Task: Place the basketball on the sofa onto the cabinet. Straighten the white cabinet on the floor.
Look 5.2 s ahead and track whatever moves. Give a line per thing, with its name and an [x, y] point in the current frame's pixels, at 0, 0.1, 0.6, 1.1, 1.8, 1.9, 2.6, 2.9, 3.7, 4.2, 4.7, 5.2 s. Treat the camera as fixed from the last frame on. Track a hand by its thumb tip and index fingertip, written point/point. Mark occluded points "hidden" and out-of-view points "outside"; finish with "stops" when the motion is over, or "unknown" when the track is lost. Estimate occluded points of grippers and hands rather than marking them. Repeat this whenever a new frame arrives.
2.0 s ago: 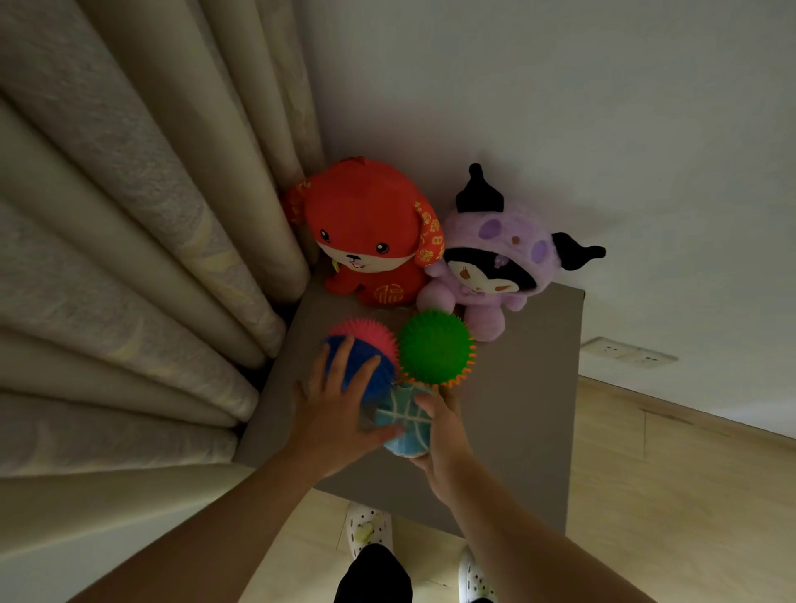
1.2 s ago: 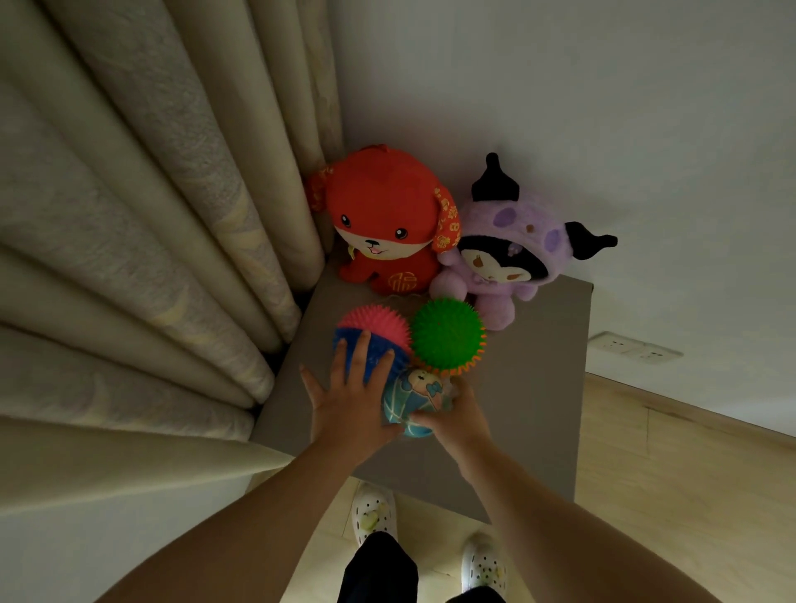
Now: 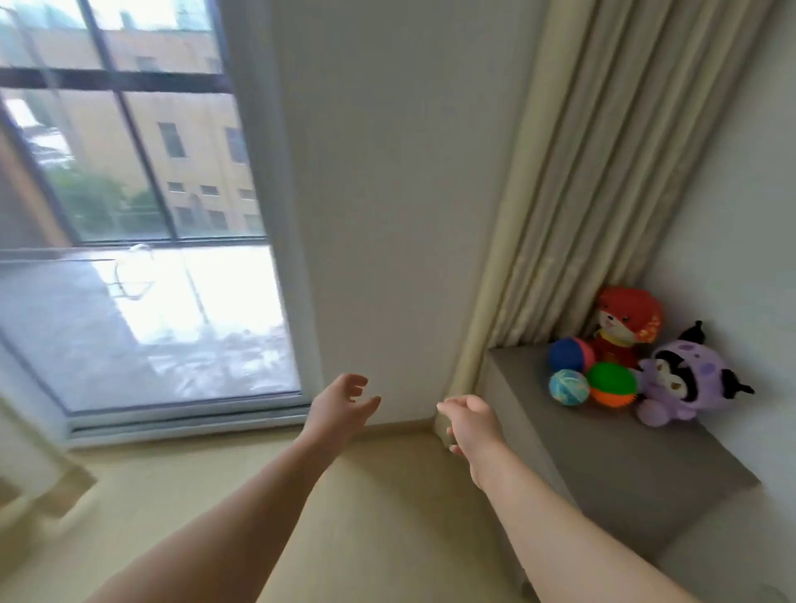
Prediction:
left hand: [378, 395]/[367, 381] [276, 453]/[271, 435] outside unknown
right hand: [439, 403]/[442, 406] [343, 448]/[345, 452] outside unknown

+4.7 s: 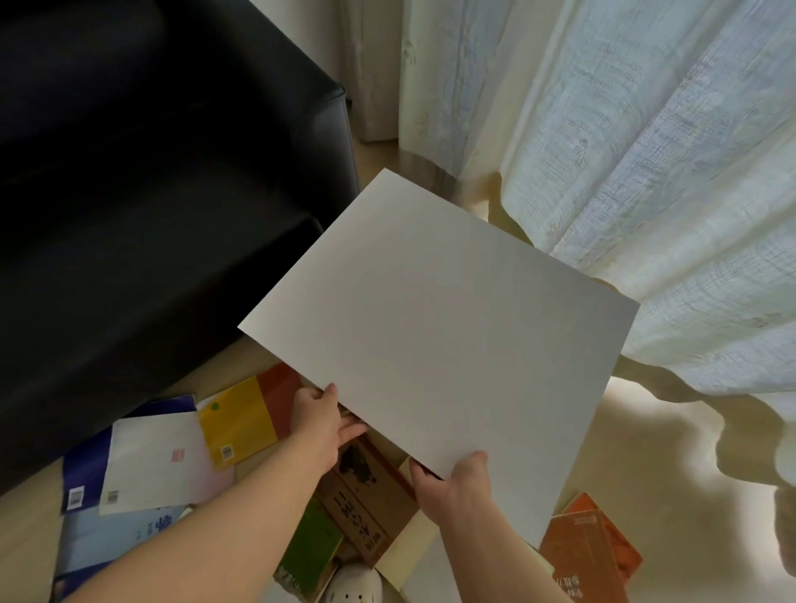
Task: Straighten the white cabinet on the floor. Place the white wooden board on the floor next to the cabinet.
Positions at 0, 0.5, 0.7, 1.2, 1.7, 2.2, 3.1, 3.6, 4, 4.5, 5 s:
white open-front cabinet: [442, 342] [465, 311] [471, 292] [472, 236] [471, 211] [488, 214] stops
small white wooden board stool: outside outside outside outside outside outside outside outside outside [310, 404] [416, 355]
left hand: [333, 384]/[337, 385] [374, 329]/[373, 332] [396, 295]/[393, 297] [439, 223]/[436, 228] [452, 192]/[451, 201] [452, 229]/[453, 232] outside outside outside [224, 420]/[249, 418] [375, 367]/[385, 369]
right hand: [469, 439]/[449, 449] [496, 379]/[476, 392] [508, 340]/[490, 355] [544, 245]/[526, 263] [544, 215]/[529, 228] [541, 219]/[518, 246] [270, 587]/[276, 592] [263, 584]/[280, 558] [224, 571]/[213, 579] [372, 363]/[365, 351] [463, 337]/[463, 331]

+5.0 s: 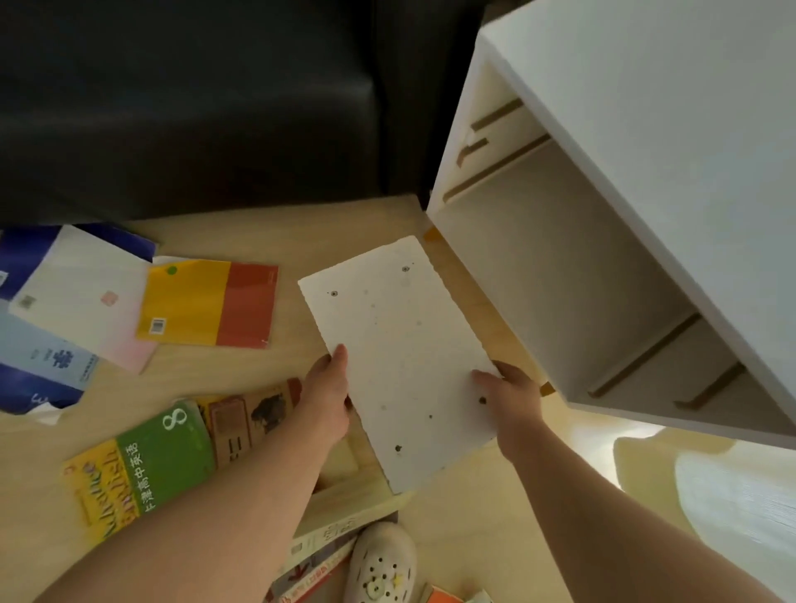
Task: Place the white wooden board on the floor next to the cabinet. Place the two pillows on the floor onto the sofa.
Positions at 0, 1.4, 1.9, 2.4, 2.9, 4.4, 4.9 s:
small white wooden board stool: [400, 361] [329, 377] [296, 415] [268, 439] [282, 447] stops
left hand: [340, 344]/[354, 352] [275, 391]/[281, 396] [241, 426]/[245, 430] [195, 471]/[200, 466] outside unknown
right hand: [477, 376]/[481, 364] [411, 401]/[422, 376] [382, 449]/[391, 419] [332, 506]/[364, 463] outside unknown

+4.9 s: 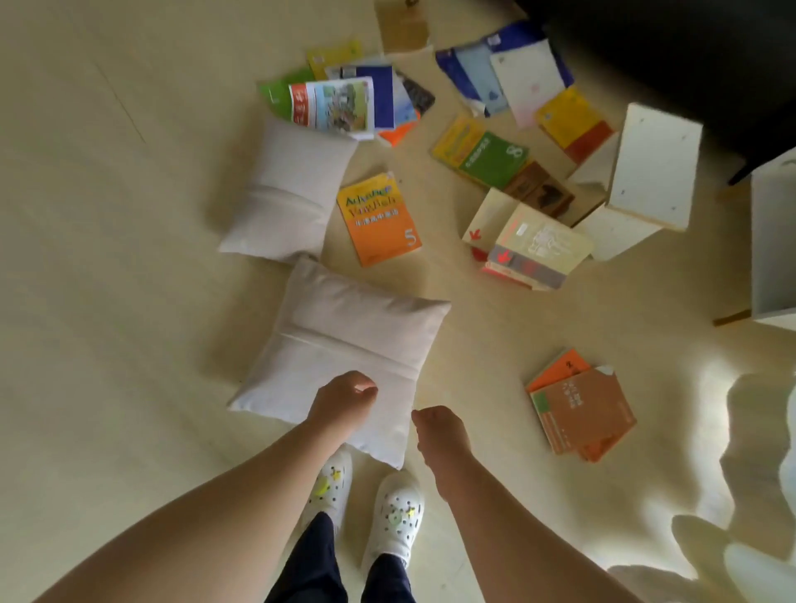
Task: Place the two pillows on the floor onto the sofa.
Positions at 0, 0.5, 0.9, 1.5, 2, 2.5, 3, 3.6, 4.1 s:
square beige pillow: [342, 354] [347, 360] [335, 359] [395, 514] hidden hidden outside outside outside
left hand: [371, 384]/[377, 383] [356, 426]/[352, 436] [342, 403]/[337, 413] [336, 371]/[323, 301] outside outside outside outside outside
right hand: [417, 413]/[415, 422] [383, 426]/[403, 433] [377, 395]/[380, 415] [454, 285]/[447, 292] unknown

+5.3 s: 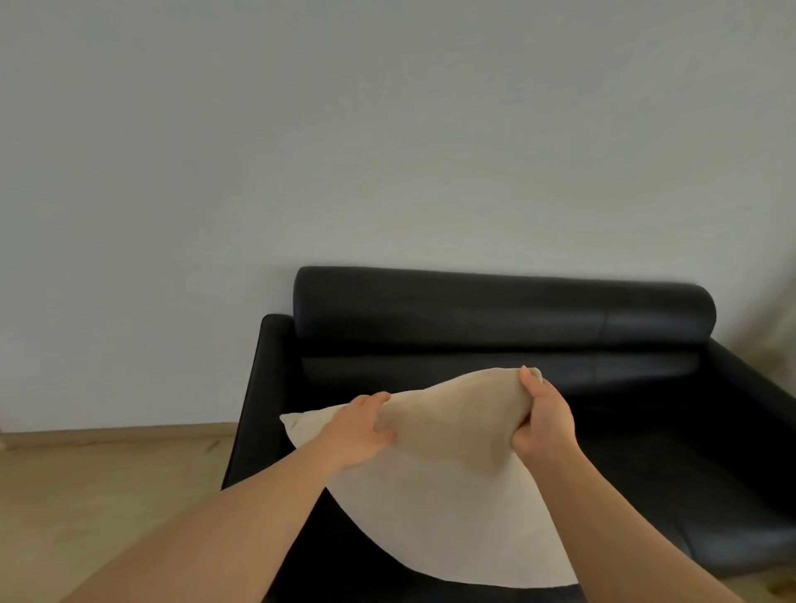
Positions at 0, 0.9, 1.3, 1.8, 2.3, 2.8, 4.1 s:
square beige pillow: [448, 479] [388, 359] [375, 379] [376, 382] [380, 390] stops
left hand: [395, 428]/[388, 387] [372, 315]/[371, 307] [357, 355]/[341, 323] [323, 332]/[314, 332] [359, 341]/[350, 323] [373, 349]/[374, 341] unknown
right hand: [514, 368]/[512, 374] [446, 290]/[444, 293] [440, 319]/[444, 323] [433, 325]/[436, 342] [436, 337]/[449, 338] [435, 369]/[437, 374] unknown

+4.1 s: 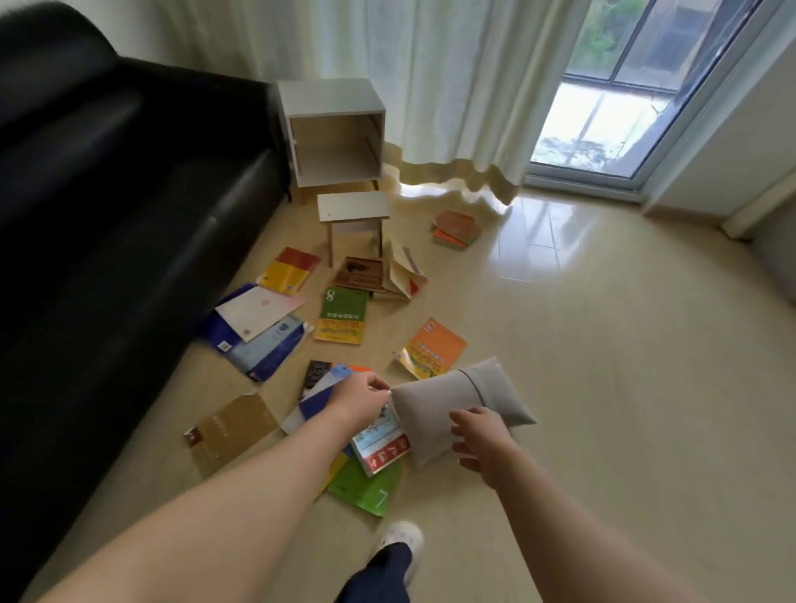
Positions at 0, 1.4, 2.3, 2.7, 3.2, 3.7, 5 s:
rectangular beige pillow: [458, 405] [458, 405] [498, 358] [510, 282] [430, 343] [201, 452] outside
left hand: [386, 388]/[390, 389] [514, 396]/[517, 393] [506, 372]/[495, 356] [544, 259]/[540, 264] [449, 287]/[447, 303] [5, 522]/outside outside
right hand: [449, 414]/[447, 419] [540, 392]/[541, 395] [510, 327]/[508, 333] [540, 231]/[545, 239] [478, 218]/[455, 211] [194, 300]/[205, 310] outside

